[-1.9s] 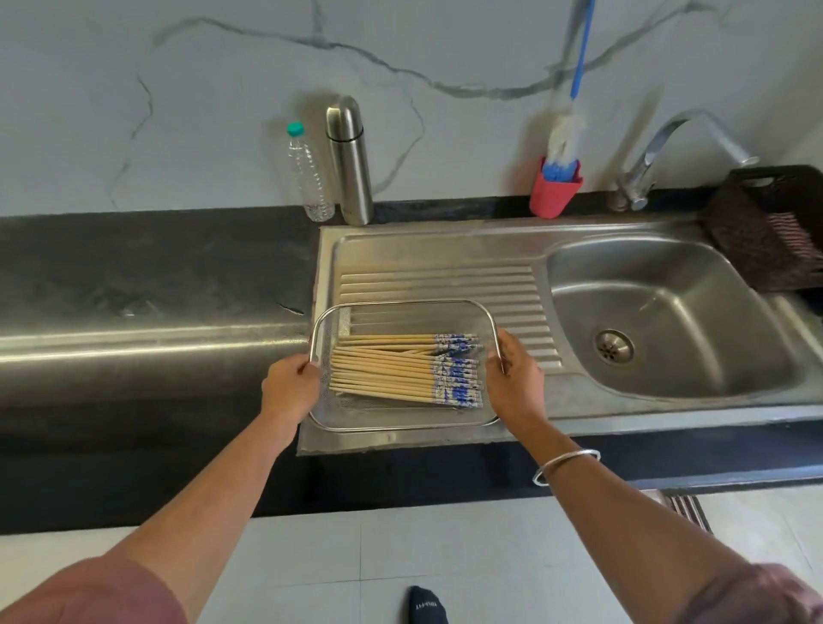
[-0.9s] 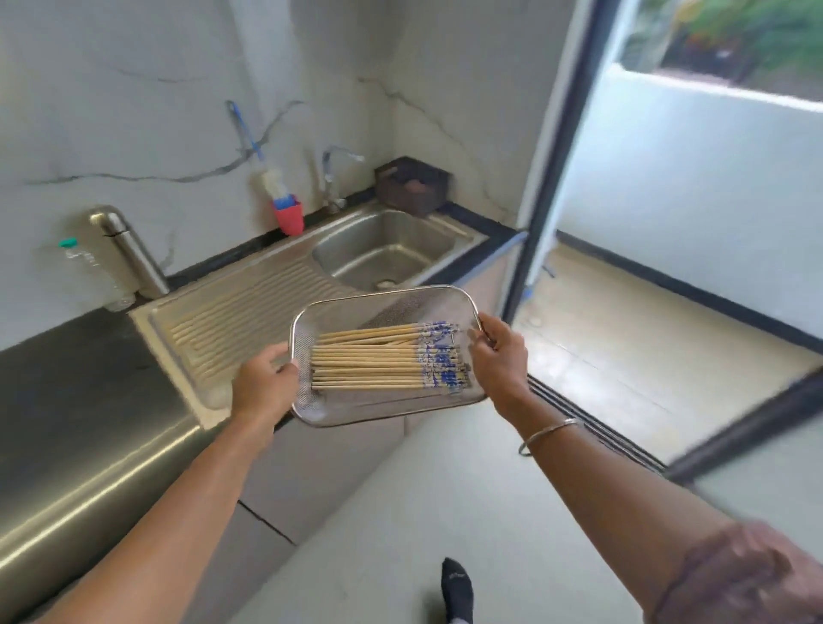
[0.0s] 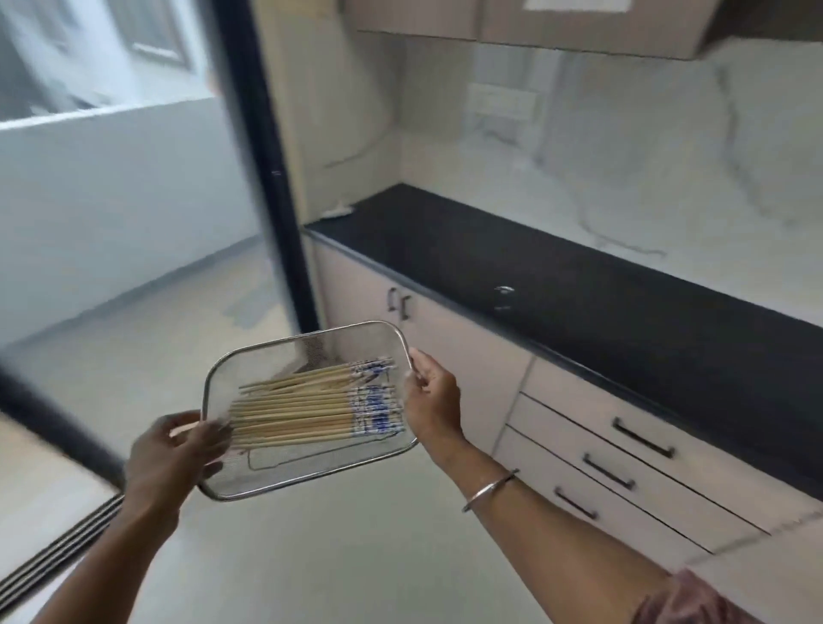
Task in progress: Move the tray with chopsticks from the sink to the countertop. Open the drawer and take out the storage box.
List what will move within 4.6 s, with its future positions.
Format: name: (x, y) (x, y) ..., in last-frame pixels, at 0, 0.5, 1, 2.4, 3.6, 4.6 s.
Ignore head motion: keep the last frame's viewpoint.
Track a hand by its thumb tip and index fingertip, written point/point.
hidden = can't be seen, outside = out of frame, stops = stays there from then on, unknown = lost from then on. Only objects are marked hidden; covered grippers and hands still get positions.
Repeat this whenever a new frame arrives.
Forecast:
metal mesh tray: (310, 410) (578, 333) (671, 339) stops
large bunch of wooden chopsticks: (315, 414) (578, 343) (664, 346) stops
kitchen drawer with black handle: (643, 437) (643, 437) (643, 437) (643, 437) (643, 437) (627, 476)
left hand: (222, 431)/(211, 425) (527, 301)/(523, 301) (618, 295)/(628, 291) (661, 343)/(667, 326) (600, 452)/(625, 426) (592, 501)/(596, 465)
right hand: (411, 377)/(408, 352) (697, 345)/(691, 331) (769, 362)/(763, 352) (719, 377)/(732, 360) (645, 479)/(656, 446) (665, 547)/(663, 512)

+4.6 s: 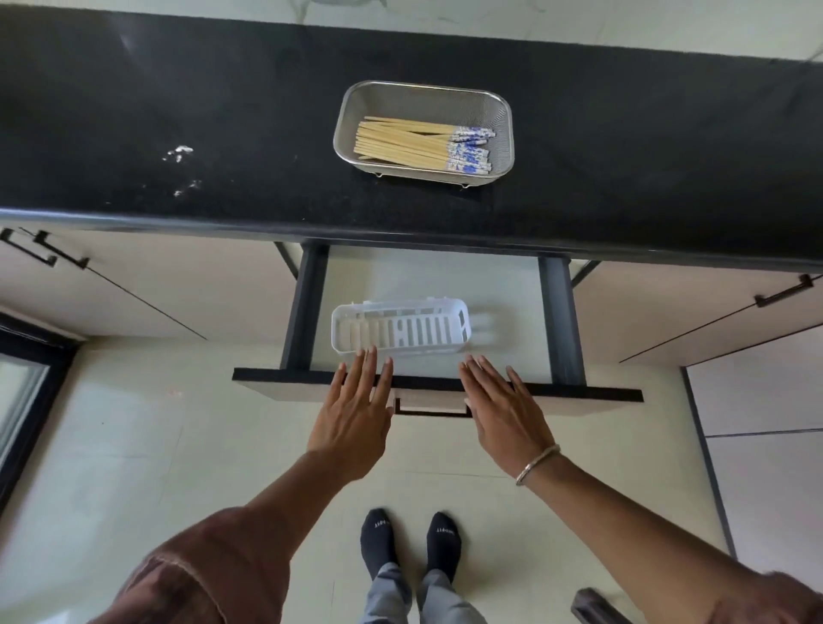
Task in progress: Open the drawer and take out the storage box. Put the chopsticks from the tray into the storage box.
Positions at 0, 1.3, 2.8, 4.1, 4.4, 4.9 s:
large bunch of wooden chopsticks: (422, 152) (422, 152) (420, 138) (380, 418) stops
kitchen drawer with black handle: (435, 328) (442, 372) stops
white plastic storage box: (400, 327) (400, 327) (400, 327) (394, 410) stops
left hand: (390, 405)/(384, 357) (408, 423)/(396, 443) (412, 131)/(421, 135) (307, 403)/(328, 381) (312, 401)/(329, 378) (351, 427)/(360, 407)
right hand: (476, 402)/(467, 366) (464, 463)/(451, 426) (439, 153)/(436, 137) (427, 417)/(406, 409) (423, 419)/(400, 403) (426, 426)/(411, 428)

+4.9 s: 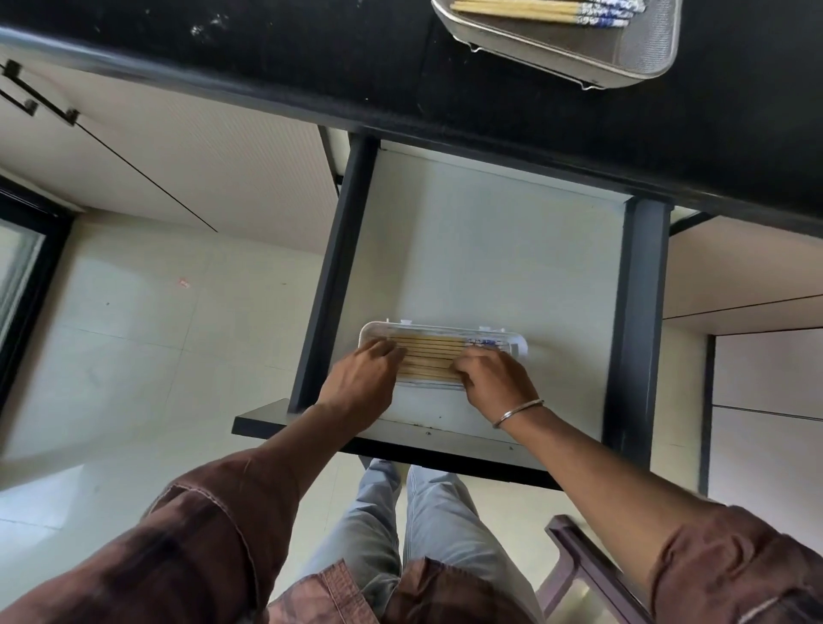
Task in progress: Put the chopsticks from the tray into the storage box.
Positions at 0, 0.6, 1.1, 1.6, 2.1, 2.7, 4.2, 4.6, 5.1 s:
large bunch of wooden chopsticks: (431, 359) (443, 346) hidden hidden hidden (496, 319) (442, 365) stops
small bunch of wooden chopsticks: (547, 10) (547, 10) (547, 10) (538, 0) (532, 2) (586, 29) (440, 347) (443, 348) hidden
left hand: (394, 369)/(403, 347) (421, 382)/(425, 343) (520, 53)/outside (510, 69)/(522, 12) (527, 45)/(525, 4) (531, 71)/outside (416, 390)/(414, 353) (425, 382)/(422, 343) (365, 480)/(379, 476)
right hand: (473, 377)/(455, 377) (444, 379)/(449, 359) (594, 30)/(582, 15) (564, 30)/outside (565, 2)/outside (632, 44)/(649, 34) (452, 390)/(461, 354) (462, 386)/(470, 352) (519, 487)/(516, 497)

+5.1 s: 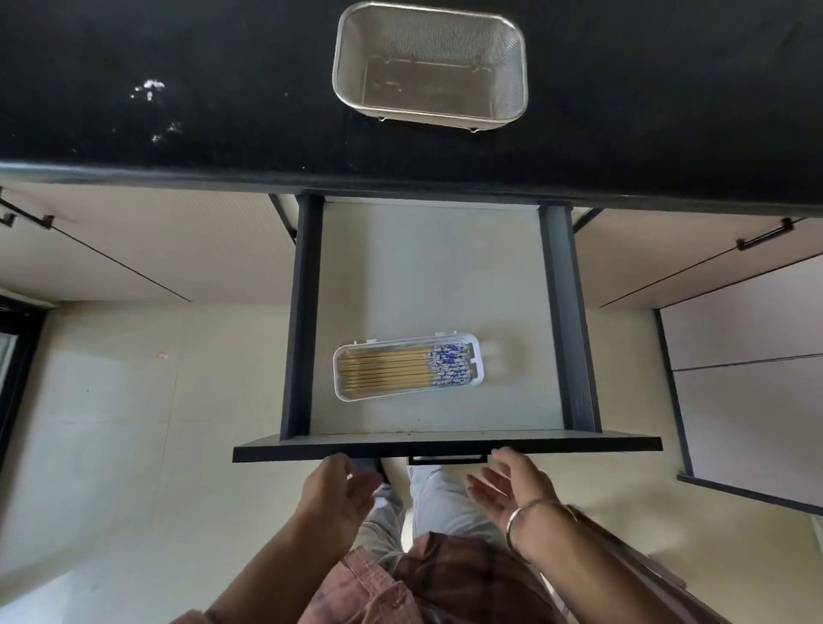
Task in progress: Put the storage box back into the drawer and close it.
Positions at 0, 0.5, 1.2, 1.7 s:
kitchen drawer with black handle: (440, 328) (441, 295) (429, 217) (435, 207)
left hand: (355, 477)/(366, 471) (352, 403)/(366, 385) (374, 229)/(364, 210) (387, 206)/(382, 199)
right hand: (487, 457)/(486, 466) (486, 398)/(479, 384) (468, 234)/(461, 207) (451, 229)/(458, 210)

